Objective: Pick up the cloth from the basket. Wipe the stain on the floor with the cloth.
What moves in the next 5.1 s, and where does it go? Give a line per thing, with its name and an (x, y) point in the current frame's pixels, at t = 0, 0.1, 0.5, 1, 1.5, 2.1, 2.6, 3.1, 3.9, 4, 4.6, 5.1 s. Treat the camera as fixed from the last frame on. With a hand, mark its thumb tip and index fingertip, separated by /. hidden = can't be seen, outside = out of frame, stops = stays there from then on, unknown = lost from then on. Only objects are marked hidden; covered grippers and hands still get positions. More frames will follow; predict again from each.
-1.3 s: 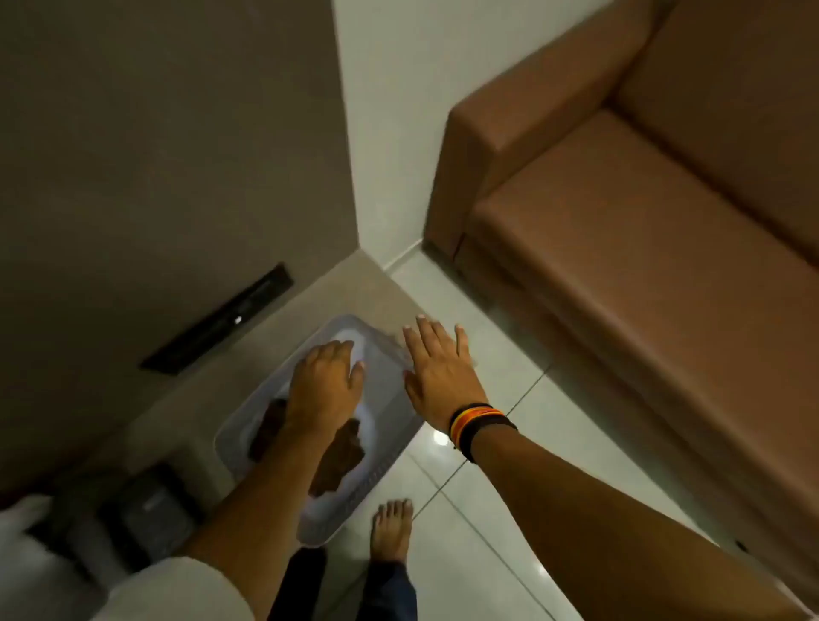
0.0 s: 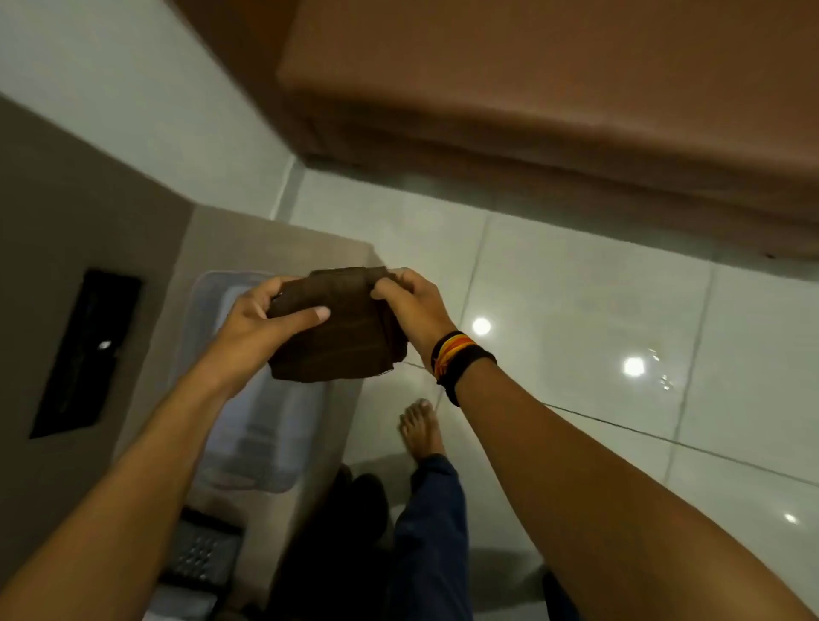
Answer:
dark brown cloth: (338, 325) (442, 337) (672, 441) (666, 428) (642, 423) (682, 410) (686, 389) (690, 358) (683, 330) (692, 332) (704, 361) (682, 420)
left hand: (323, 312)/(318, 288) (411, 317)/(409, 288) (650, 421)/(649, 389) (635, 416)/(639, 389) (633, 370)/(611, 313) (613, 386)/(610, 315) (614, 385)/(608, 314) (613, 383)/(609, 313) (612, 382)/(608, 314) (610, 382)/(607, 314) (609, 385)/(608, 315) (581, 402)/(585, 330)
right hand: (373, 287)/(370, 288) (455, 294)/(451, 303) (655, 440)/(661, 428) (667, 434)/(689, 428) (611, 413)/(638, 401) (648, 408)/(669, 391) (653, 387)/(670, 370) (658, 356)/(675, 337) (650, 331)/(665, 310) (664, 330)/(683, 312) (686, 344)/(717, 345) (667, 404)/(701, 411)

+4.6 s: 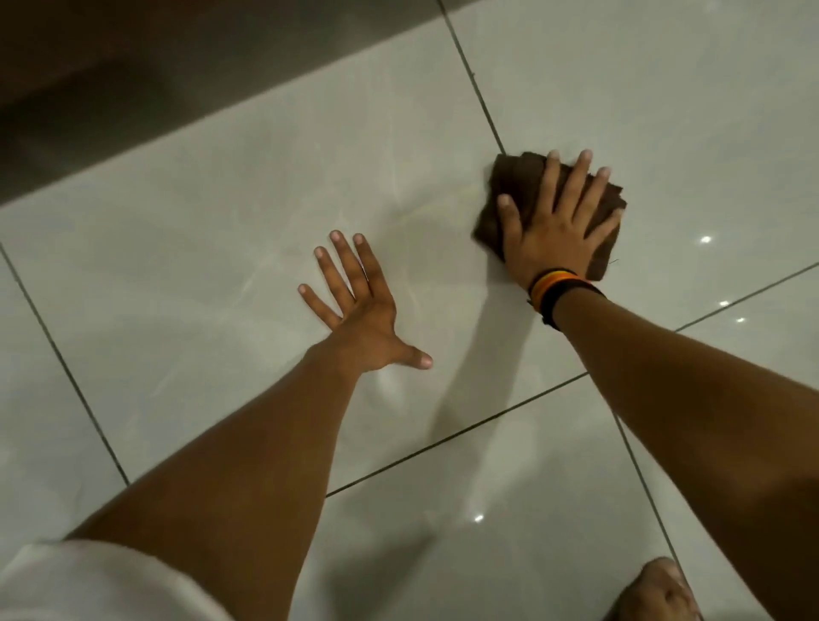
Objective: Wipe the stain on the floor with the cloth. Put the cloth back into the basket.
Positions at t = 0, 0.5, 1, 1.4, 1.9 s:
dark brown cloth: (550, 215) (587, 335) (469, 496) outside hidden
left hand: (441, 370)/(355, 246) (418, 439)/(339, 303) (412, 489)/(358, 394) outside unknown
right hand: (508, 199)/(555, 163) (551, 321)/(604, 290) (472, 505)/(490, 469) outside unknown

